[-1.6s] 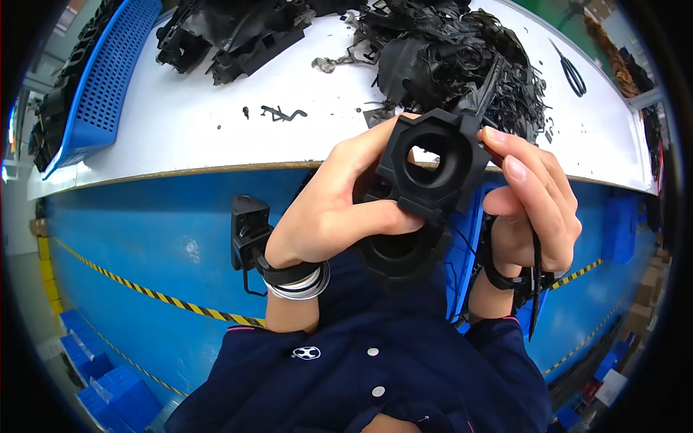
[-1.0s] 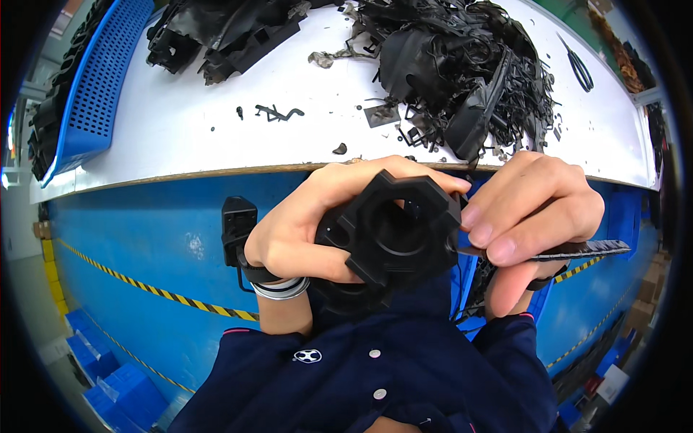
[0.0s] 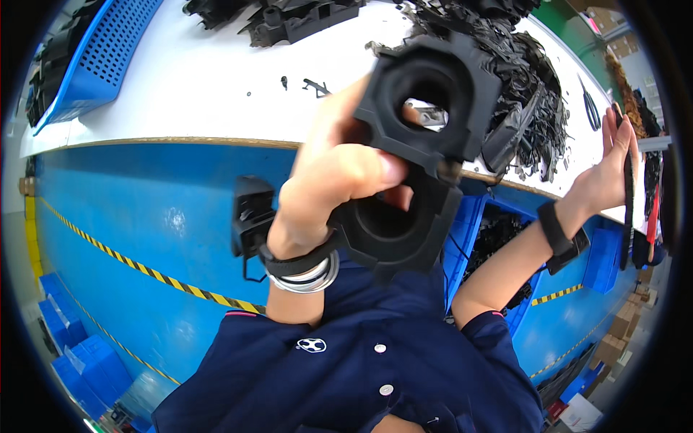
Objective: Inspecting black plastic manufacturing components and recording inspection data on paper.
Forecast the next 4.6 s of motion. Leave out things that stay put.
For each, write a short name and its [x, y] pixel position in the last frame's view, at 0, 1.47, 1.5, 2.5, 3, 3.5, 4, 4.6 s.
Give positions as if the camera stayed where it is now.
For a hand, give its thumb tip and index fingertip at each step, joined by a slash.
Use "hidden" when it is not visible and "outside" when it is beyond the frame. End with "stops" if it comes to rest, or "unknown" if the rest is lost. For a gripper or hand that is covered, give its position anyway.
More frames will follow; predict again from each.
black molded plastic part with two round holes: [414, 152] [396, 147] [395, 150] [368, 123] [390, 141] [335, 106] [331, 111] [424, 147]
black tape-wrapped trimming knife: [628, 189] [548, 189] [547, 188] [591, 217] [531, 235] [529, 258] [629, 127] [556, 163]
left hand: [386, 165]/[417, 90] [435, 151]/[471, 96] [425, 133]/[474, 93] [367, 55]/[434, 31] [386, 94]/[470, 79] [308, 80]/[376, 42] [259, 58]/[297, 24] [400, 78]/[423, 64]
right hand: [626, 124]/[620, 117] [514, 239]/[492, 147] [516, 241]/[494, 150] [558, 218]/[538, 158] [463, 274]/[448, 220] [452, 199]/[459, 135] [576, 36]/[574, 26] [497, 90]/[505, 39]

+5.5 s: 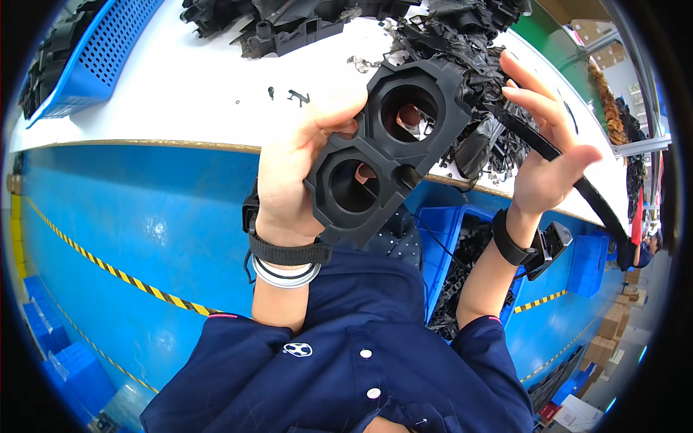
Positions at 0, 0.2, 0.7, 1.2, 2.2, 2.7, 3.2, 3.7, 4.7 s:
black molded plastic part with two round holes: [388, 149] [396, 155] [437, 131] [422, 199] [275, 163] [461, 223] [407, 181] [375, 153] [367, 153]
black tape-wrapped trimming knife: [563, 165] [544, 189] [511, 202] [535, 227] [520, 191] [548, 184] [544, 181] [435, 269] [471, 238]
left hand: [314, 107]/[354, 90] [329, 107]/[366, 89] [429, 124]/[405, 51] [394, 199]/[495, 124] [162, 139]/[302, 36] [458, 245]/[526, 160] [416, 148]/[440, 91] [308, 72]/[376, 95] [290, 76]/[360, 89]
right hand: [607, 160]/[508, 78] [480, 150]/[467, 96] [449, 166]/[469, 128] [486, 209]/[439, 156] [570, 169]/[518, 175] [593, 166]/[557, 144] [568, 174]/[543, 129] [385, 251]/[395, 226] [427, 221]/[443, 190]

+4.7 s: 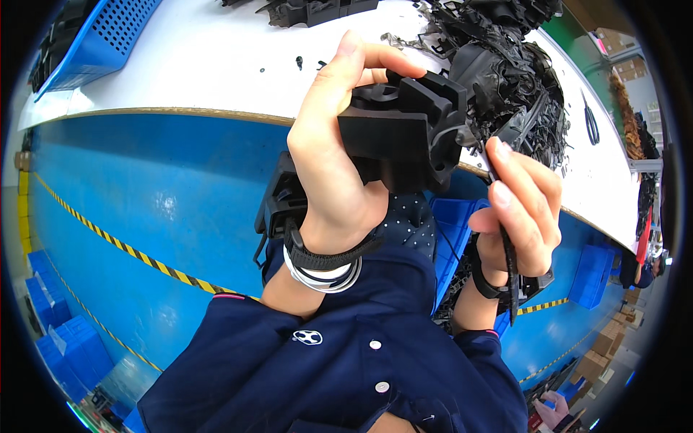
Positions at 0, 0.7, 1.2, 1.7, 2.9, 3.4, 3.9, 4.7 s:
black molded plastic part with two round holes: [406, 132] [438, 152] [441, 162] [469, 174] [417, 140] [415, 140] [438, 158] [462, 193]
black tape-wrapped trimming knife: [505, 233] [512, 256] [509, 259] [520, 250] [564, 231] [487, 252] [530, 273] [548, 285]
left hand: [327, 42]/[401, 63] [357, 47]/[438, 85] [364, 49]/[445, 91] [430, 59]/[489, 111] [362, 57]/[433, 77] [336, 59]/[430, 69] [397, 66]/[466, 97] [440, 112]/[483, 155]
right hand: [460, 211]/[482, 179] [471, 260]/[492, 211] [475, 267]/[494, 220] [497, 233]/[471, 250] [545, 119]/[551, 83] [457, 298]/[455, 191] [503, 296]/[508, 188] [491, 228]/[496, 234]

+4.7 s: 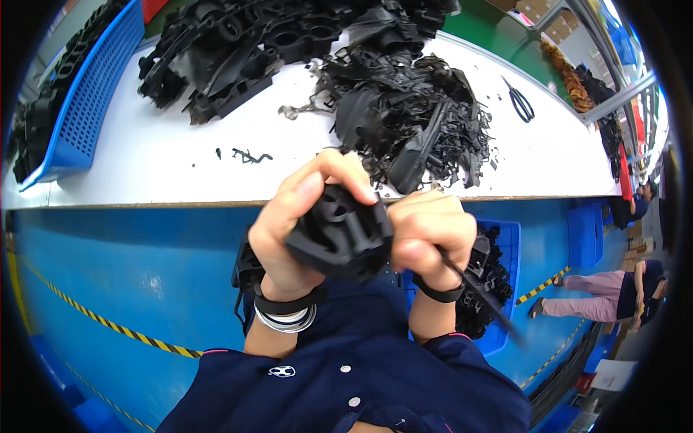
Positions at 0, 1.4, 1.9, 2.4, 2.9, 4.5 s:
black molded plastic part with two round holes: [341, 233] [60, 61] hidden hidden hidden hidden
black tape-wrapped trimming knife: [468, 284] [498, 205] [505, 219] [483, 182] [528, 149] [535, 162]
yellow paper note with scribbled-out mark: hidden hidden [513, 146] [513, 146] [513, 146] [463, 155]
yellow handwritten paper note: hidden hidden hidden [495, 138] [495, 138] [423, 138]
left hand: [300, 179]/[360, 194] [67, 54]/[61, 56] [70, 74]/[82, 53] unknown
right hand: [383, 252]/[403, 253] [475, 194]/[425, 237] [497, 225]/[454, 251] [483, 191]/[486, 170] [531, 155]/[536, 153] [482, 144]/[473, 132]

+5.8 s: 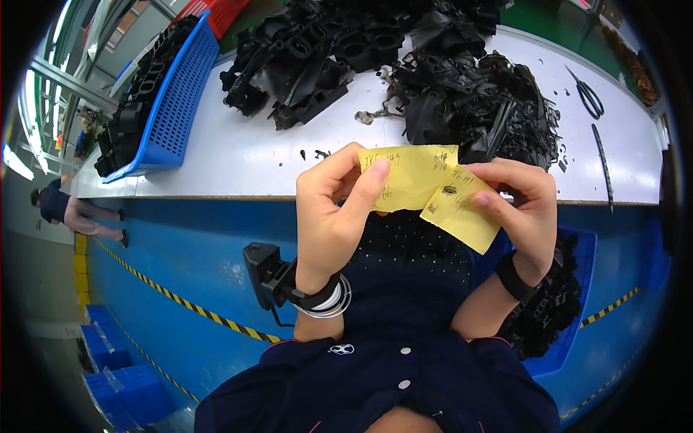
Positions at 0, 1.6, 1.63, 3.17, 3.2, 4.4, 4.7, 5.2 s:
yellow paper note with scribbled-out mark: [463, 210] [458, 210] [455, 211] [270, 143] [271, 144] [273, 151] [253, 159] [255, 136]
yellow handwritten paper note: [409, 176] [408, 195] [407, 197] [270, 154] [271, 154] [277, 162] [250, 168] [242, 143]
left hand: [382, 161]/[390, 178] [394, 168]/[407, 192] [396, 171]/[408, 195] [249, 151]/[265, 147] [252, 148]/[268, 145] [257, 152]/[265, 152] [235, 160]/[251, 162] [246, 120]/[269, 128]
right hand: [472, 197]/[464, 167] [462, 195]/[457, 151] [459, 197]/[455, 147] unknown

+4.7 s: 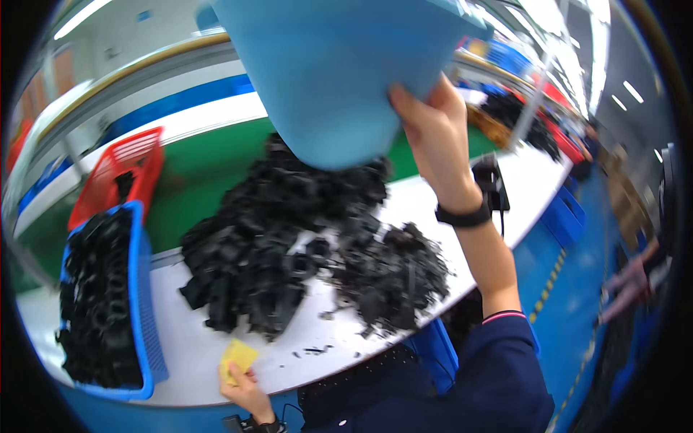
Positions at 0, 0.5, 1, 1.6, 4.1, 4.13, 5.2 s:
yellow paper note with scribbled-out mark: [239, 358] [273, 358] [386, 332] [402, 333] [293, 355] [292, 355] [295, 374]
yellow handwritten paper note: [233, 364] [286, 356] [396, 312] [406, 310] [267, 360] [264, 358] [269, 381]
light blue plastic bucket: [341, 65] [480, 239] [481, 244] stops
white handwritten record sheet: hidden [485, 236] [485, 236] [485, 236] [502, 250] [485, 252] [374, 354]
black pen: hidden [504, 259] [504, 259] [504, 259] [544, 230] [545, 230] [426, 346]
left hand: [228, 365]/[239, 361] [274, 350]/[285, 348] [391, 318]/[383, 313] [410, 316]/[397, 317] [285, 358]/[258, 351] [285, 357]/[255, 349] [408, 370]/[338, 346]
right hand: [388, 92]/[390, 60] [483, 270]/[491, 262] [521, 267]/[520, 248] [522, 263]/[515, 253] [518, 223]/[519, 206] [518, 223]/[519, 206] [400, 325]/[387, 332]

